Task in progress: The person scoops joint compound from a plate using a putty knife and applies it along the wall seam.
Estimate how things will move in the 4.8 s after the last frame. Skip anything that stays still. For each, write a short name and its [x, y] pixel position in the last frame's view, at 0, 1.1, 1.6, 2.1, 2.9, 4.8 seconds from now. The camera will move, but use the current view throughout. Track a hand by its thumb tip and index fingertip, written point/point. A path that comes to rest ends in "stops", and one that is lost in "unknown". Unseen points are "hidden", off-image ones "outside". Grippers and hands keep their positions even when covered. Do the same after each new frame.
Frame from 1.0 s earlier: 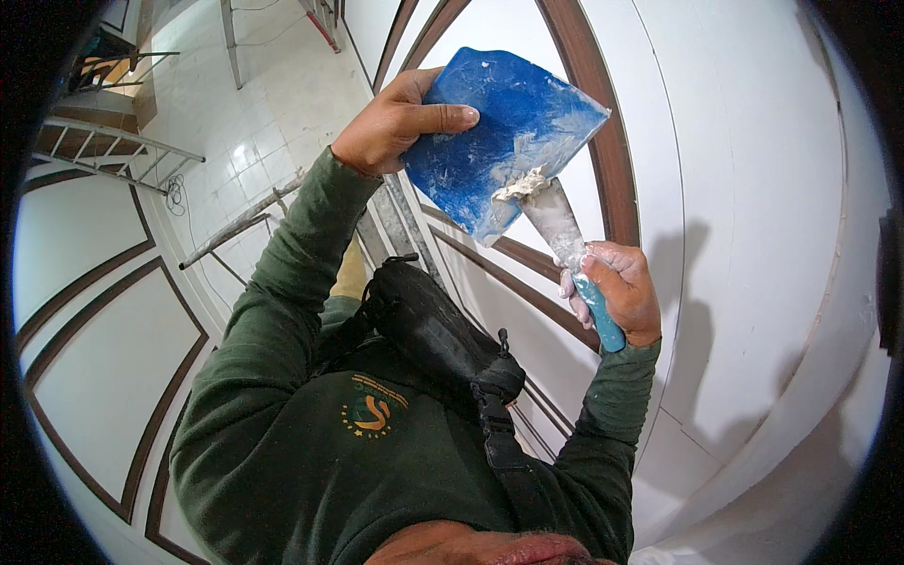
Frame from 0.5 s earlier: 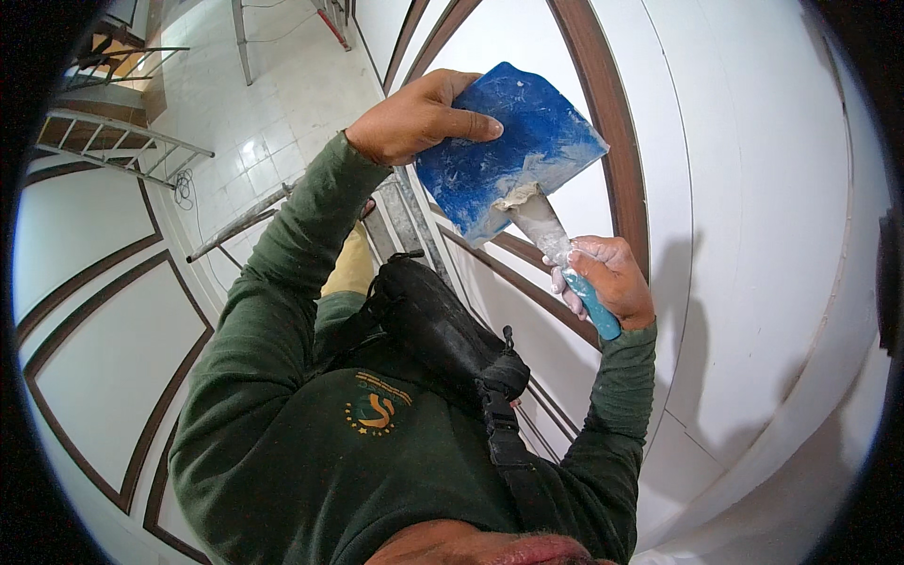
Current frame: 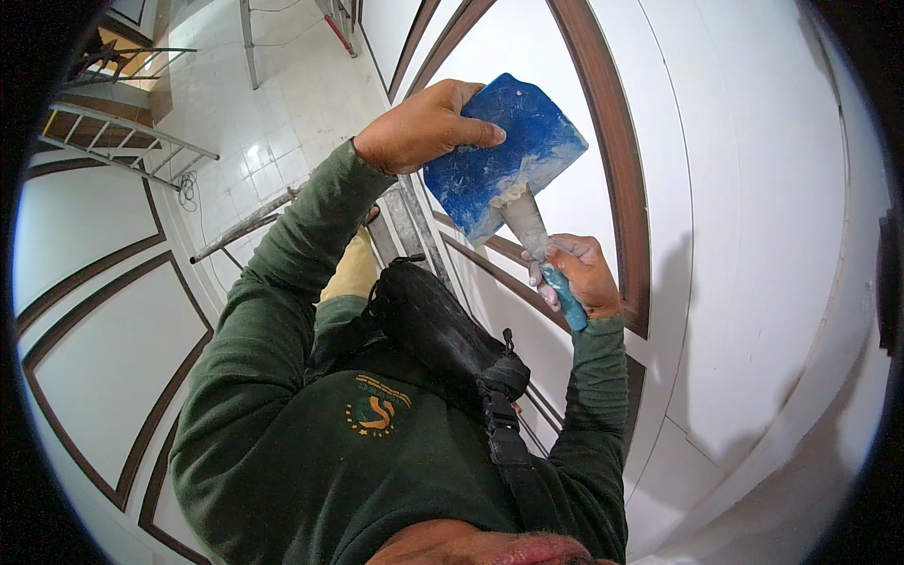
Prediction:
blue plastic plate: [504, 155] [386, 171] stops
putty knife with teal handle: [542, 256] [778, 213] [787, 197] [794, 205] [790, 218] [807, 231]
left hand: [501, 136]/[499, 117] [372, 156]/[381, 150] stops
right hand: [548, 247]/[536, 260] [779, 204]/[806, 213] [784, 183]/[809, 198] [792, 185]/[799, 191] [795, 205]/[806, 206] [815, 217]/[808, 211]

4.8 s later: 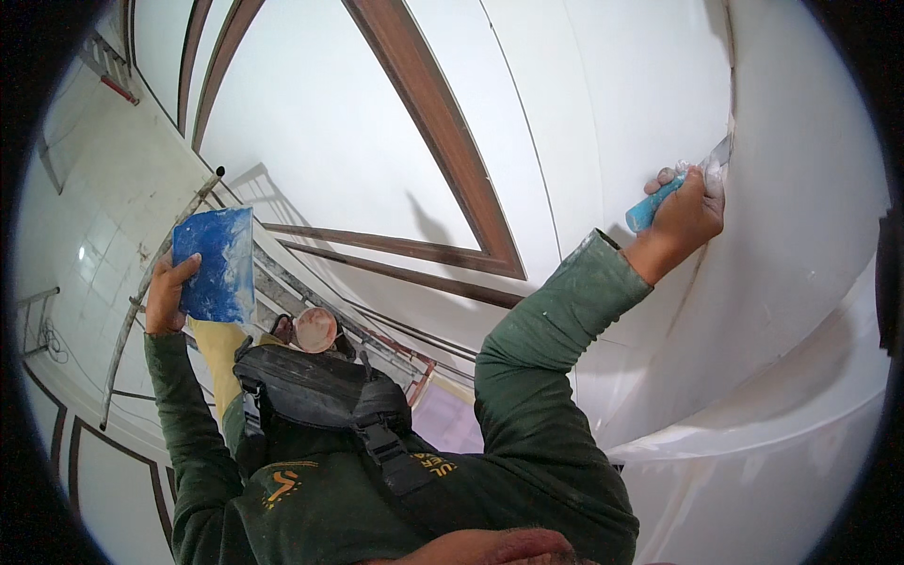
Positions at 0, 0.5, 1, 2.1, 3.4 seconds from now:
putty knife with teal handle: [684, 182] [668, 203] [676, 176] [677, 122] [464, 298]
right hand: [692, 168]/[683, 162] [685, 193]/[683, 178] [689, 191]/[686, 162] [695, 143]/[692, 107] [450, 303]/[458, 279]

